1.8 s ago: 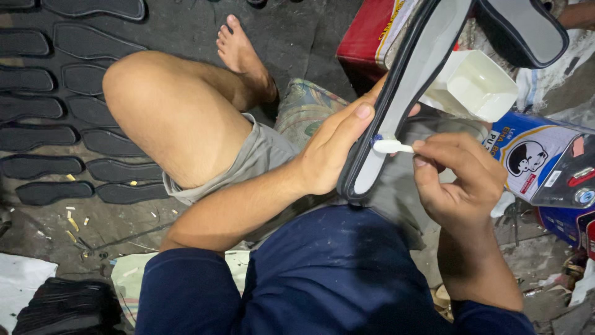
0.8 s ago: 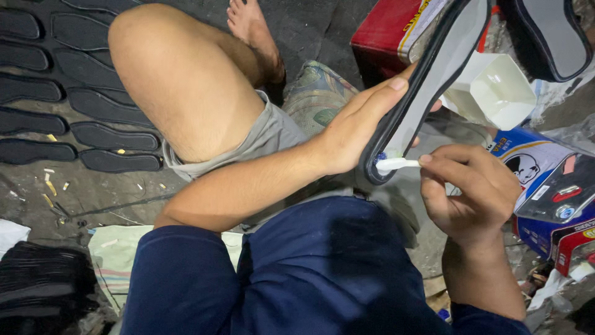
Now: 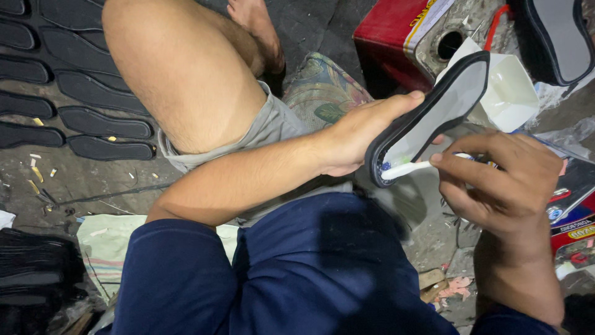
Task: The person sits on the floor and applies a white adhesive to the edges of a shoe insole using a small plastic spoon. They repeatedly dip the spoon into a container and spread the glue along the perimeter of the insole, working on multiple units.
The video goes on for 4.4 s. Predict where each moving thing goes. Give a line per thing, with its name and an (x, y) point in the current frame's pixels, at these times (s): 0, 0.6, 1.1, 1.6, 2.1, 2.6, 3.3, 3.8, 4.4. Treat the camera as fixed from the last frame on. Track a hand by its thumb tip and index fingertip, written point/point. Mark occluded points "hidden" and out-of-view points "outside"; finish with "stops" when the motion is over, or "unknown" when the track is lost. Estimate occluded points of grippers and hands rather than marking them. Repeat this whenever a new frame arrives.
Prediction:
white and blue toothbrush: (420, 166) outside (516, 162) (556, 161) (505, 147) (505, 149) (492, 145) (575, 109) (549, 125)
grey insole with black rim: (432, 117) (437, 140) (442, 59) (478, 150) (462, 163) (455, 171) (448, 174) (386, 118) (418, 100)
left hand: (413, 96)/(444, 117) (430, 95)/(470, 134) (421, 79)/(409, 1) (427, 171)/(473, 59) (420, 179)/(466, 88) (424, 186)/(474, 75) (427, 180)/(463, 62) (414, 41)/(441, 49) (434, 52)/(459, 41)
right hand: (440, 173)/(439, 157) (530, 159)/(555, 122) (479, 157)/(490, 126) (553, 171)/(575, 172) (512, 157)/(533, 147) (513, 155)/(537, 148) (507, 154)/(527, 138) (578, 128)/(581, 114) (556, 123)/(558, 122)

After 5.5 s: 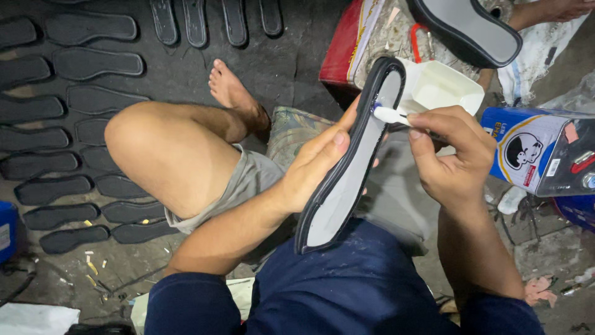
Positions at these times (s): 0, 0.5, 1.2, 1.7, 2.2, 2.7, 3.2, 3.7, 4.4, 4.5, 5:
white and blue toothbrush: (404, 119) (384, 139) (366, 157) (359, 180) (362, 188) (472, 99) (476, 129) (377, 160) (371, 166) (370, 168) (365, 176)
grey insole with black rim: (353, 158) (350, 149) (341, 130) (332, 119) (337, 121) (341, 114) (346, 100) (368, 103) (360, 113) (361, 113) (362, 119)
left hand: (342, 135)/(363, 99) (334, 131)/(351, 93) (317, 121)/(325, 81) (303, 121)/(303, 77) (310, 121)/(306, 80) (312, 100)/(344, 80) (306, 99)/(344, 74) (330, 123)/(356, 89) (328, 127)/(353, 93) (330, 124)/(353, 93) (331, 120)/(356, 95)
right hand: (416, 128)/(417, 122) (397, 143)/(395, 136) (378, 160)/(376, 154) (370, 179)/(370, 174) (377, 187)/(373, 182) (485, 122)/(480, 108) (488, 130)/(492, 125) (390, 163)/(390, 152) (379, 163)/(380, 159) (378, 165)/(379, 161) (373, 173)/(374, 169)

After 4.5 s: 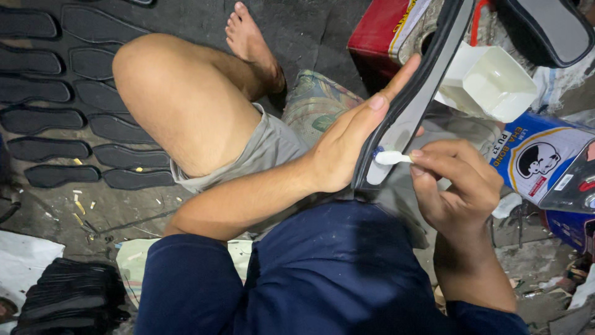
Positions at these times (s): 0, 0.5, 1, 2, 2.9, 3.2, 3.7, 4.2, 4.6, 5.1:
white and blue toothbrush: (405, 158) (400, 167) (400, 169) (446, 190) (520, 173) (483, 146) (409, 106) (389, 121) stops
grey insole with black rim: (418, 93) (417, 98) (416, 112) (415, 133) (404, 98) (379, 110) (378, 125) (375, 121) (380, 124) (381, 130)
left hand: (381, 98)/(411, 66) (379, 94)/(411, 69) (382, 92)/(420, 82) (390, 96)/(437, 100) (266, 44)/outside (305, 44)/(390, 25) (324, 81)/(398, 60) (317, 78)/(389, 55) (325, 74)/(394, 58) (329, 75)/(394, 62)
right hand: (415, 157)/(420, 153) (410, 165)/(414, 161) (414, 164)/(415, 159) (449, 199)/(464, 175) (449, 169)/(536, 112) (453, 158)/(507, 125) (419, 116)/(425, 104) (401, 127)/(402, 118) (403, 125)/(403, 118) (408, 131)/(405, 118)

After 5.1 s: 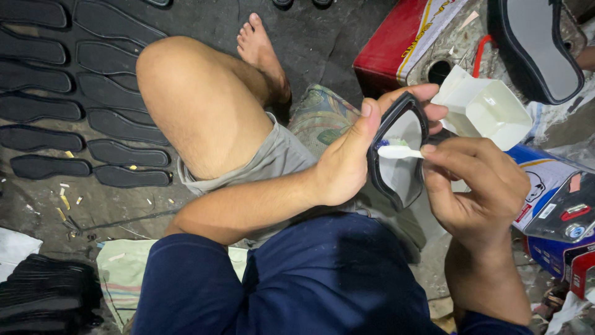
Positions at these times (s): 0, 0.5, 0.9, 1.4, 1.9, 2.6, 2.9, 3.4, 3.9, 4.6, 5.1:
white and blue toothbrush: (416, 154) (443, 176) (499, 189) (580, 201) (541, 202) (540, 192) (517, 206) (504, 144) (498, 197) (436, 148) (417, 156)
grey insole with black rim: (398, 154) (394, 144) (378, 107) (340, 31) outside outside outside outside outside outside hidden
grey insole with black rim: (539, 48) (539, 48) (539, 48) (539, 48) (539, 48) (539, 48) (545, 63) (458, 95) (366, 157) (372, 177) (373, 175)
left hand: (366, 101)/(426, 95) (346, 79)/(418, 82) (297, 20)/(393, 24) outside outside outside (507, 40)/outside (517, 69)/outside (391, 94)/(423, 127) (381, 124)/(411, 141) (378, 117)/(408, 150)
right hand: (430, 161)/(431, 150) (448, 191)/(463, 172) (527, 190)/(448, 152) (577, 187)/(562, 164) (527, 189)/(525, 198) (536, 179)/(536, 184) (510, 192)/(519, 197) (510, 159)/(511, 151) (509, 212)/(511, 204) (440, 159)/(446, 156) (427, 166)/(432, 158)

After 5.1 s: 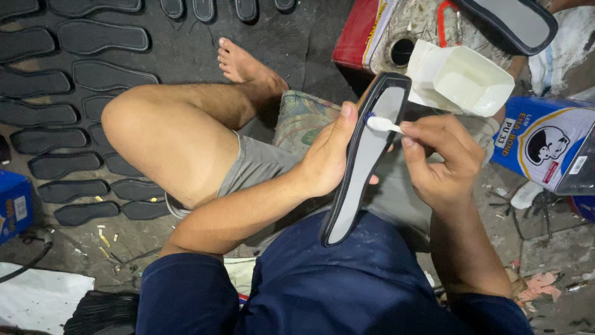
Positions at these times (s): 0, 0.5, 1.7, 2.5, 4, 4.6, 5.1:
white and blue toothbrush: (396, 128) (390, 140) (378, 184) (506, 124) (389, 143) (381, 161) (376, 173)
grey insole with black rim: (365, 158) (369, 156) (369, 147) (363, 92) (383, 95) (377, 100) (373, 101)
left hand: (344, 103)/(389, 125) (343, 101)/(385, 103) (338, 98)/(387, 120) (334, 90)/(365, 71) (348, 105)/(368, 72) (343, 96)/(362, 65) (343, 95)/(363, 64)
right hand: (410, 135)/(409, 126) (404, 143)/(403, 135) (393, 189)/(392, 182) (520, 121)/(521, 122) (401, 147)/(401, 139) (393, 163)/(391, 158) (385, 170)/(387, 167)

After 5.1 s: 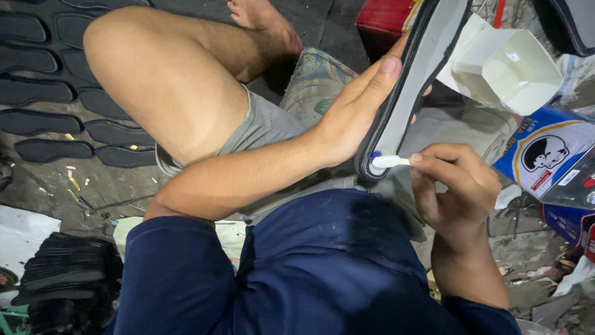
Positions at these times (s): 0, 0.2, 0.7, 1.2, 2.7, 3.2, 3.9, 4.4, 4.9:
white and blue toothbrush: (403, 162) (402, 163) (408, 168) outside (487, 125) (481, 132) (482, 129) (554, 107) (546, 77)
grey insole with black rim: (414, 79) (412, 83) (412, 102) (423, 134) (458, 135) (451, 146) (440, 153) (400, 101) (358, 89)
left hand: (390, 65)/(417, 32) (392, 64)/(416, 42) (395, 74)/(427, 57) (420, 88)/(455, 109) (411, 152)/(441, 85) (413, 157)/(448, 81) (416, 153)/(448, 54) (400, 45)/outside (382, 28)/(414, 45)
right hand: (413, 160)/(419, 158) (415, 160)/(418, 158) (426, 167)/(421, 161) (538, 129)/(548, 94) (494, 134)/(517, 124) (488, 133)/(511, 125) (492, 132)/(508, 125) (552, 113)/(564, 105) (560, 96)/(557, 88)

